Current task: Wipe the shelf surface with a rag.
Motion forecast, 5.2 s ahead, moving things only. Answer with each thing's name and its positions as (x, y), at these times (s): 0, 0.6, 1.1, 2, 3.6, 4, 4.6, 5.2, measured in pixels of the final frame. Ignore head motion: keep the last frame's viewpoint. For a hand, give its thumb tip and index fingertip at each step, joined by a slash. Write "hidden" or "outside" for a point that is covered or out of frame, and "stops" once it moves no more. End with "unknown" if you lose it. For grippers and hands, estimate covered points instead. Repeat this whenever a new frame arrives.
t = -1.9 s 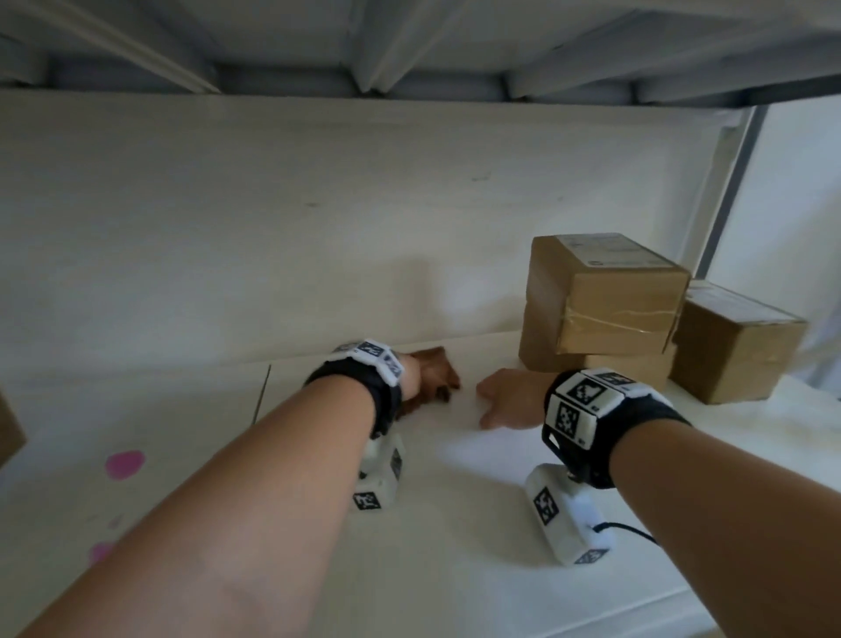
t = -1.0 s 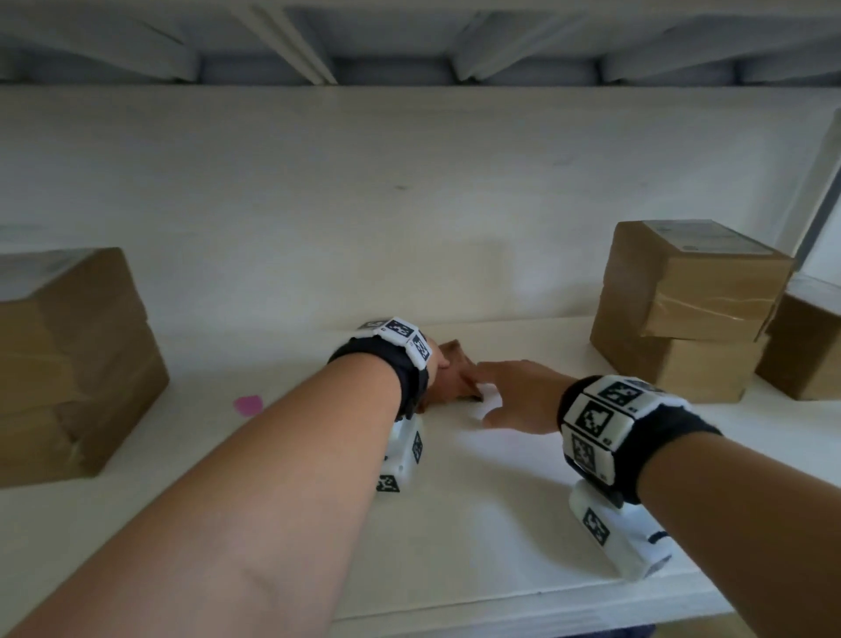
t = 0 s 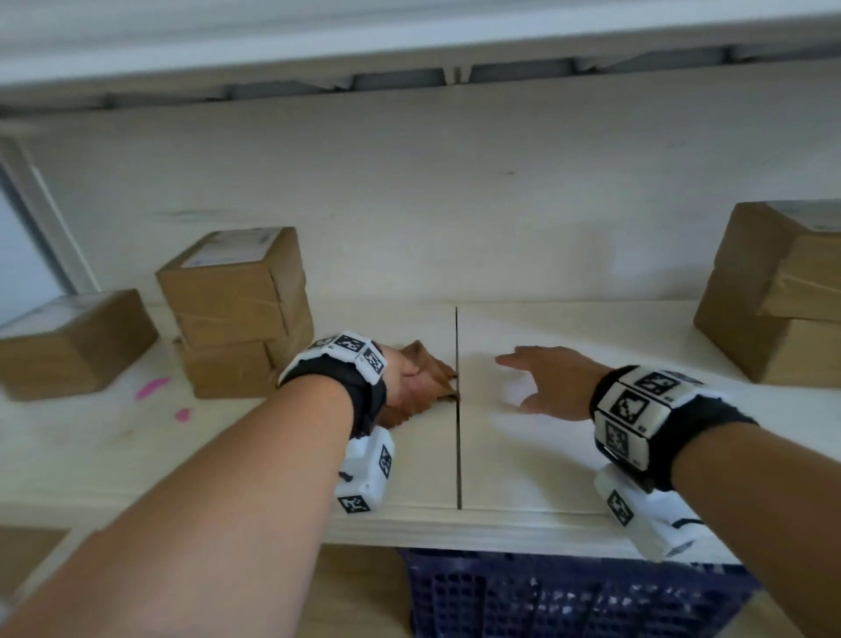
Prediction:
brown rag: (420, 380) (405, 404) (399, 397) (284, 472) (700, 444) (638, 388) (532, 389) (670, 459)
left hand: (427, 391)/(428, 378) (375, 407)/(379, 393) (367, 399)/(379, 384) (246, 490)/(282, 437) (678, 435)/(662, 423) (613, 401)/(596, 393) (511, 383)/(508, 375) (634, 461)/(624, 421)
right hand: (519, 402)/(496, 351) (403, 408)/(398, 389) (402, 405)/(409, 389) (290, 479)/(305, 471) (716, 445)/(712, 435) (646, 394)/(648, 390) (545, 396)/(529, 386) (687, 471)/(667, 456)

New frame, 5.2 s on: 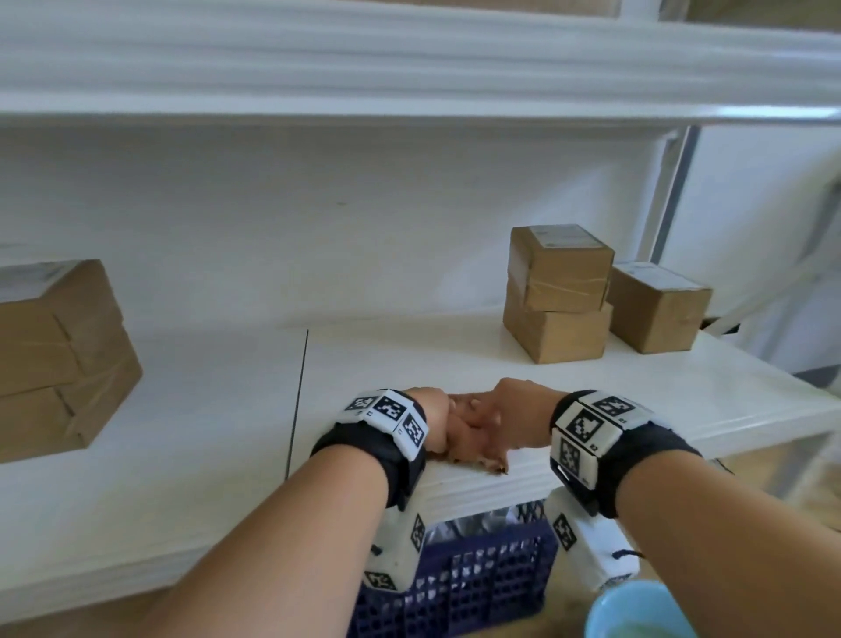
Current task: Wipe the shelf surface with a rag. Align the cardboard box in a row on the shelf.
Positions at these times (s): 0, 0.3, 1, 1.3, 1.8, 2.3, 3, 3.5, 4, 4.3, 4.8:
brown rag: (473, 434) (493, 418) (388, 420) (333, 444) (381, 384) (420, 310) (418, 324) (391, 322) (349, 338) (347, 340) (292, 356)
small cardboard box with label: (560, 267) (560, 267) (560, 267) (560, 267) (560, 267) (560, 267) (548, 263) (494, 257) (433, 331) stops
left hand: (447, 441)/(446, 411) (474, 417)/(471, 398) (359, 420)/(360, 415) (304, 445)/(310, 438) (348, 383)/(344, 391) (404, 319)/(404, 330) (400, 330)/(400, 339) (383, 328)/(379, 340) (340, 344)/(330, 354) (339, 345)/(323, 357) (274, 361)/(259, 380)
right hand: (478, 440)/(470, 432) (501, 421)/(478, 405) (397, 425)/(381, 420) (336, 450)/(320, 441) (420, 350)/(417, 358) (508, 262)/(543, 235) (533, 257)/(565, 248) (477, 259)/(501, 227) (409, 328)/(435, 314) (410, 336)/(436, 316) (364, 318)/(385, 320)

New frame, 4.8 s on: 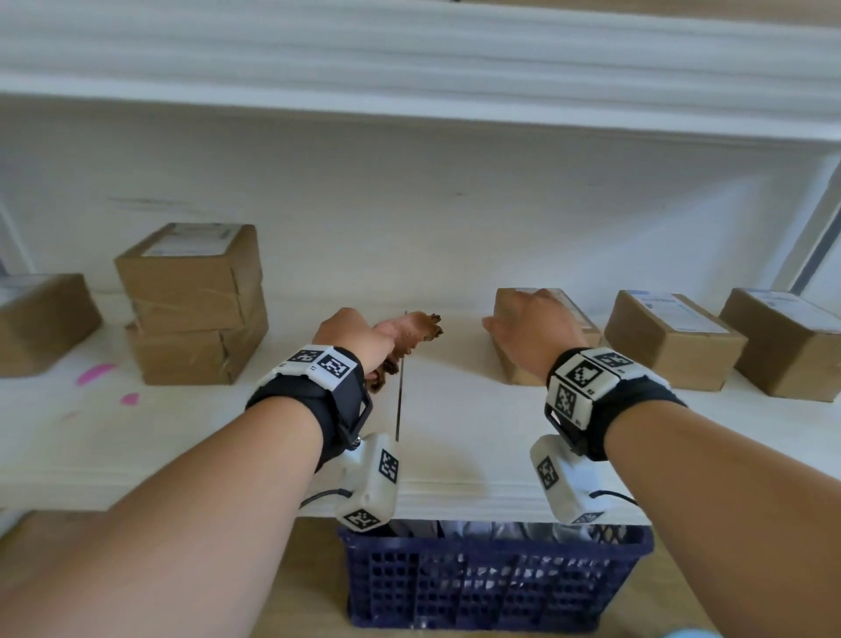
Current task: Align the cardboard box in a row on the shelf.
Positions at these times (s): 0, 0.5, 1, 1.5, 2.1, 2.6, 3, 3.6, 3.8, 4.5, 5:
brown rag: (406, 337) (253, 354) (198, 380) (147, 352) (131, 336) (214, 327) (279, 336) (290, 345) (287, 341) (215, 330) (56, 293)
small cardboard box with label: (541, 334) (554, 319) stops
small cardboard box with label: (191, 275) (191, 275) (191, 275) (191, 275) (221, 274) (357, 290) (396, 329) (399, 336) (397, 338) (367, 341) (367, 341)
left hand: (389, 339)/(374, 354) (226, 362)/(216, 377) (174, 386)/(171, 420) (98, 365)/(122, 374) (71, 351)/(96, 346) (171, 329)/(182, 334) (243, 341)/(246, 345) (258, 351)/(258, 354) (248, 348)/(255, 353) (171, 339)/(181, 341) (17, 308)/(29, 316)
right hand: (483, 312)/(497, 315) (312, 304)/(343, 298) (298, 315)/(337, 347) (238, 273)/(279, 308) (225, 259)/(240, 278) (373, 271)/(383, 290) (411, 311)/(421, 329) (422, 316)/(430, 351) (420, 312)/(436, 347) (376, 316)/(381, 327) (208, 291)/(252, 302)

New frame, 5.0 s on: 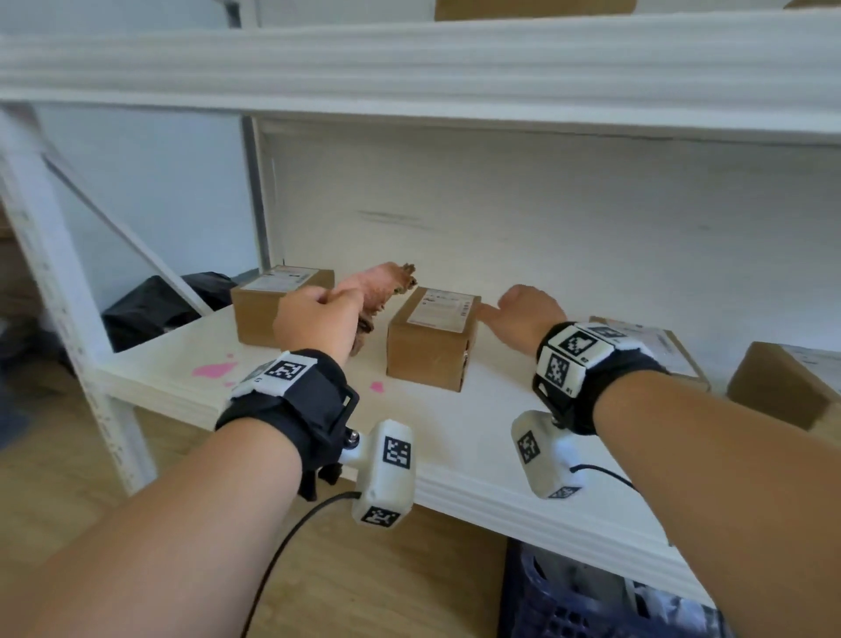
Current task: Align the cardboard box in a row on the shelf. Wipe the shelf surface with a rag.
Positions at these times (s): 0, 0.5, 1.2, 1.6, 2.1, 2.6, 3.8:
brown rag: (376, 288) (352, 309) (391, 306) (437, 318) (427, 317) (399, 408) (362, 394)
small cardboard box with label: (432, 337) (424, 334) (559, 293) (631, 313) (646, 311) stops
left hand: (351, 296)/(355, 304) (330, 309)/(332, 322) (375, 312)/(370, 320) (419, 327)/(418, 334) (413, 330)/(410, 331) (364, 395)/(380, 364) (208, 395)/(201, 376)
right hand: (474, 302)/(499, 317) (380, 323)/(440, 301) (535, 269)/(585, 249) (614, 290)/(667, 283) (586, 260)/(588, 255) (374, 384)/(377, 360) (370, 394)/(341, 416)

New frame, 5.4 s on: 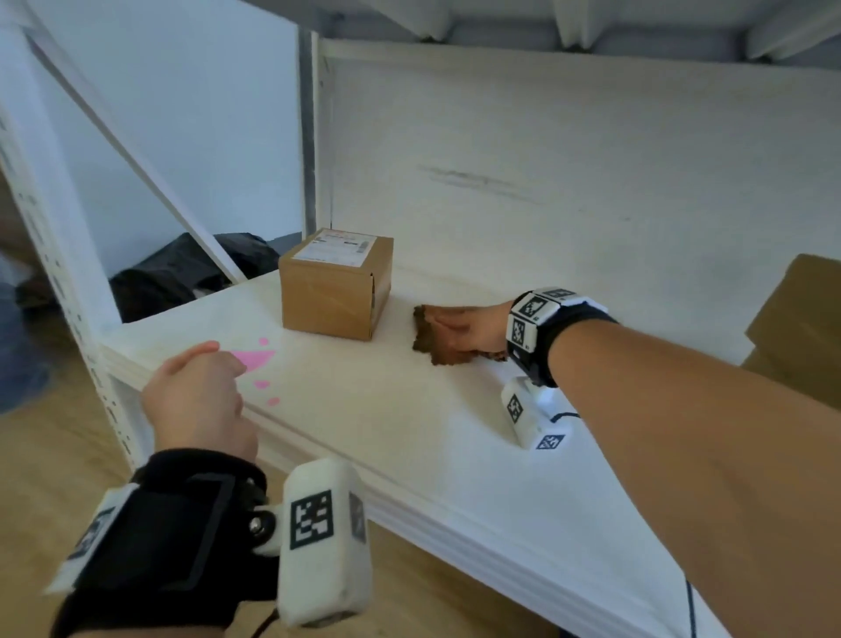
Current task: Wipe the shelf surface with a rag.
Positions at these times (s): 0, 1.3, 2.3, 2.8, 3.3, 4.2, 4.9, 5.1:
brown rag: (444, 335) (511, 419) (724, 558) (450, 449) (252, 376) (237, 385) (177, 357) (230, 380)
left hand: (239, 360)/(226, 339) (266, 429)/(269, 430) (305, 432)/(314, 442) (236, 422)/(237, 416) (167, 411)/(169, 406) (125, 419)/(138, 414) (132, 424)/(137, 419) (136, 421)/(149, 410)
right hand: (446, 345)/(433, 314) (507, 437)/(497, 403) (726, 589)/(680, 526) (439, 468)/(427, 447) (236, 386)/(237, 353) (228, 388)/(211, 362) (173, 364)/(169, 330) (230, 391)/(226, 358)

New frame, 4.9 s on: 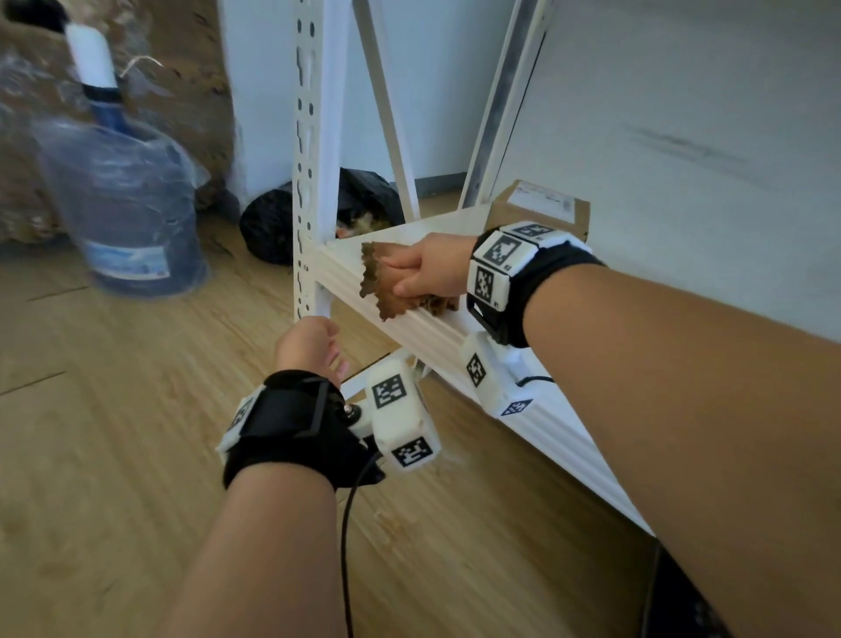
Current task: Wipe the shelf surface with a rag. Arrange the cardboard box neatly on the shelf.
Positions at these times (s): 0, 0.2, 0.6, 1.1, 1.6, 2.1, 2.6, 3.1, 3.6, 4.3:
brown rag: (392, 280) (439, 312) (597, 406) (695, 400) (750, 443) (742, 407) (527, 315) (547, 257) (489, 230) (650, 282)
small cardboard box with label: (540, 213) (540, 213) (540, 213) (540, 213) (540, 213) (561, 236) (503, 129) (463, 143) (480, 127) (503, 169)
left hand: (338, 331)/(332, 327) (347, 329)/(347, 322) (388, 303)/(381, 292) (414, 295)/(414, 273) (463, 264)/(467, 239) (604, 250)/(535, 191) (541, 117)/(478, 92) (492, 137)/(447, 91) (501, 115)/(462, 78) (528, 161)/(487, 127)
right hand: (395, 286)/(384, 254) (445, 322)/(433, 291) (605, 423)/(579, 377) (688, 413)/(668, 362) (755, 451)/(709, 412) (759, 418)/(692, 393) (545, 313)/(509, 289) (550, 265)/(540, 269) (494, 231)/(472, 225) (640, 283)/(642, 275)

